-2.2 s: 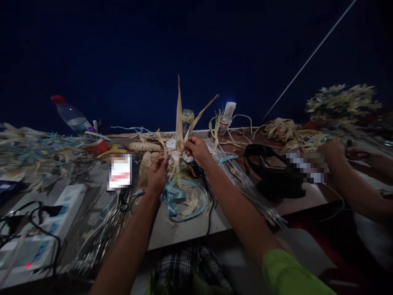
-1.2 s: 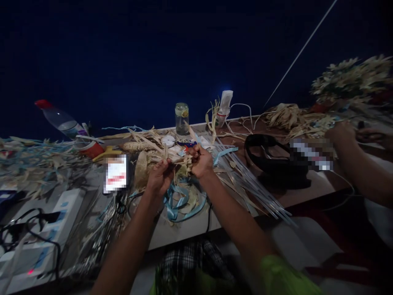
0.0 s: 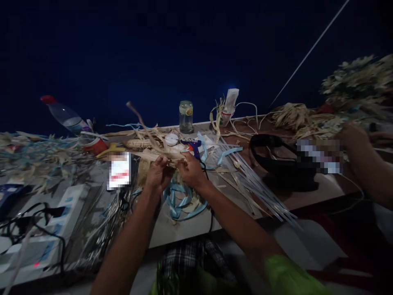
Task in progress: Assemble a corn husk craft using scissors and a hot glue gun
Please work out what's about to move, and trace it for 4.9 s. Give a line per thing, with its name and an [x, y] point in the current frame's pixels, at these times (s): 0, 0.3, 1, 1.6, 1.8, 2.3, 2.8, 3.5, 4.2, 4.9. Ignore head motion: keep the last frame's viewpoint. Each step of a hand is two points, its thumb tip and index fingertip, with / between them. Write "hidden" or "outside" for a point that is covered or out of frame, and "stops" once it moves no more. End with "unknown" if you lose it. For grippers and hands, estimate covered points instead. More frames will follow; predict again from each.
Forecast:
pale dried corn husk: [165, 152] [177, 156] [177, 161] [207, 144] [212, 142] [204, 145] [176, 137] [181, 140] [179, 148] [169, 141]
left hand: [170, 159]/[167, 159] [170, 157]/[170, 159] [170, 156]/[171, 161] [178, 160]/[177, 163] [179, 162]/[179, 164] [179, 172]/[181, 174] [180, 169]/[180, 169] [179, 164]/[175, 161] [169, 160]/[168, 160] [163, 156]/[162, 161]
right hand: [177, 162]/[177, 157] [183, 156]/[180, 156] [183, 156]/[183, 156] [210, 141]/[209, 140] [219, 139]/[217, 138] [202, 142]/[205, 134] [192, 153]/[193, 156] [180, 159]/[182, 159] [184, 158]/[187, 159] [185, 155]/[183, 154]

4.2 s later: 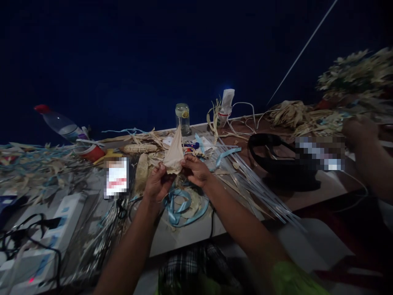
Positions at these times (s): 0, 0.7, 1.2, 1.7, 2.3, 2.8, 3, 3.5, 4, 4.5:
pale dried corn husk: [175, 152] [165, 145] [164, 150] [165, 151] [163, 149] [165, 150] [166, 151] [168, 152] stops
black-handled scissors: [195, 169] [195, 169] [195, 169] [190, 169] [205, 168] [184, 171] [177, 168] stops
left hand: [165, 165]/[164, 165] [160, 161]/[159, 166] [151, 161]/[149, 165] [151, 162]/[148, 167] [149, 162]/[148, 168] [150, 161]/[148, 167] [152, 162]/[151, 167] unknown
right hand: [180, 162]/[184, 163] [182, 159]/[180, 158] [200, 155]/[200, 158] [193, 174]/[192, 167] [212, 180]/[202, 169] [183, 187]/[180, 173] [175, 181]/[173, 171] [174, 177]/[172, 167] [176, 177]/[173, 171] [175, 178]/[173, 173]

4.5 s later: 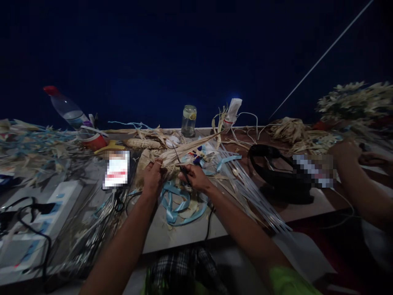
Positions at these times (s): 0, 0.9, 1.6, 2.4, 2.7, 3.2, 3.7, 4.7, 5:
pale dried corn husk: [176, 152] [175, 152] [176, 152] [173, 157] [175, 158] [182, 162] [178, 163] [168, 159] [170, 159]
black-handled scissors: [182, 167] [183, 169] [185, 167] [189, 167] [195, 156] [199, 153] [194, 155] [182, 173] [180, 174]
thin corn husk strip: hidden hidden hidden hidden hidden hidden [196, 165] [195, 172] [193, 173]
left hand: [163, 157]/[163, 161] [161, 157]/[162, 161] [163, 159]/[163, 162] [161, 158]/[158, 163] [169, 160]/[163, 166] [176, 162]/[174, 168] [172, 165]/[168, 167] [165, 157]/[159, 166] [168, 158]/[162, 165]
right hand: [178, 176]/[176, 171] [179, 177]/[178, 171] [180, 176]/[180, 171] [183, 174]/[182, 170] [189, 163]/[187, 156] [190, 161]/[193, 154] [187, 160]/[186, 158] [180, 185]/[178, 179] [176, 187]/[175, 179]

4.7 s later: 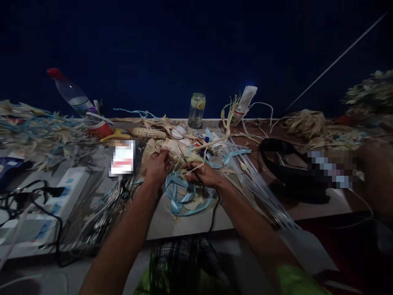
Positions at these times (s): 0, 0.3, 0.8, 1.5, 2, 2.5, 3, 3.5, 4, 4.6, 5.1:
left hand: [170, 147]/[164, 156] [173, 149]/[167, 156] [173, 149]/[167, 157] [173, 148]/[168, 156] [173, 149]/[167, 155] [173, 149]/[168, 156] [170, 148]/[166, 158] [169, 149]/[166, 156] [169, 149]/[165, 155] [176, 152]/[172, 160] [176, 151]/[171, 160]

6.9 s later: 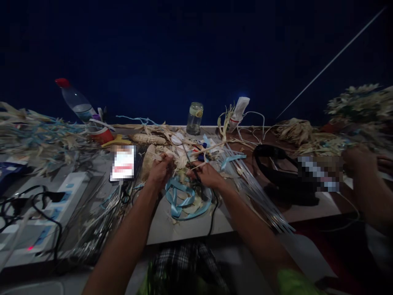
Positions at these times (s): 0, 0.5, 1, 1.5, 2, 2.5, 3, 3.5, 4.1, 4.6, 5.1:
pale dried corn husk: [178, 158] [176, 155] [174, 155] [173, 155] [174, 154] [178, 157] [176, 158] [178, 156] [185, 156] [190, 158] [193, 159]
black-handled scissors: [192, 166] [186, 169] [187, 170] [187, 171] [186, 170] [191, 170] [202, 166] [196, 179] stops
thin corn husk strip: [205, 161] [201, 162] [202, 163] [201, 164] [202, 162] [203, 162] [202, 164] [200, 153] hidden hidden hidden
left hand: [173, 156]/[167, 161] [176, 157]/[171, 161] [174, 157]/[168, 160] [177, 158]/[171, 161] [177, 158]/[170, 161] [174, 157]/[168, 161] [173, 156]/[166, 160] [176, 156]/[172, 163] [182, 162]/[181, 157] [185, 162]/[182, 157] [187, 167]/[186, 160]
right hand: [186, 174]/[186, 171] [185, 181]/[186, 179] [186, 181]/[187, 179] [185, 182]/[188, 180] [184, 182]/[190, 182] [187, 177]/[189, 177] [199, 181]/[196, 162] [200, 157]/[198, 156] [191, 156]/[191, 155] [199, 155]/[198, 153] [198, 157]/[195, 153]

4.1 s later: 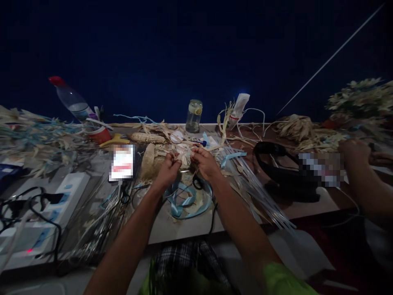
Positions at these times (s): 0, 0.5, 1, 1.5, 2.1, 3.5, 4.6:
pale dried corn husk: [184, 155] [190, 157] [193, 158] [193, 162] [195, 160] stops
left hand: [182, 160]/[180, 156] [185, 161]/[182, 156] [187, 166]/[185, 159] [189, 170]/[189, 165] [188, 168]/[190, 159] [191, 169]/[192, 162] [191, 165]/[187, 164]
right hand: [191, 154]/[191, 153] [199, 153]/[198, 151] [198, 155]/[195, 151] [198, 158]/[195, 150] [199, 155]/[198, 148] [197, 156]/[196, 149] [199, 151]/[200, 150]

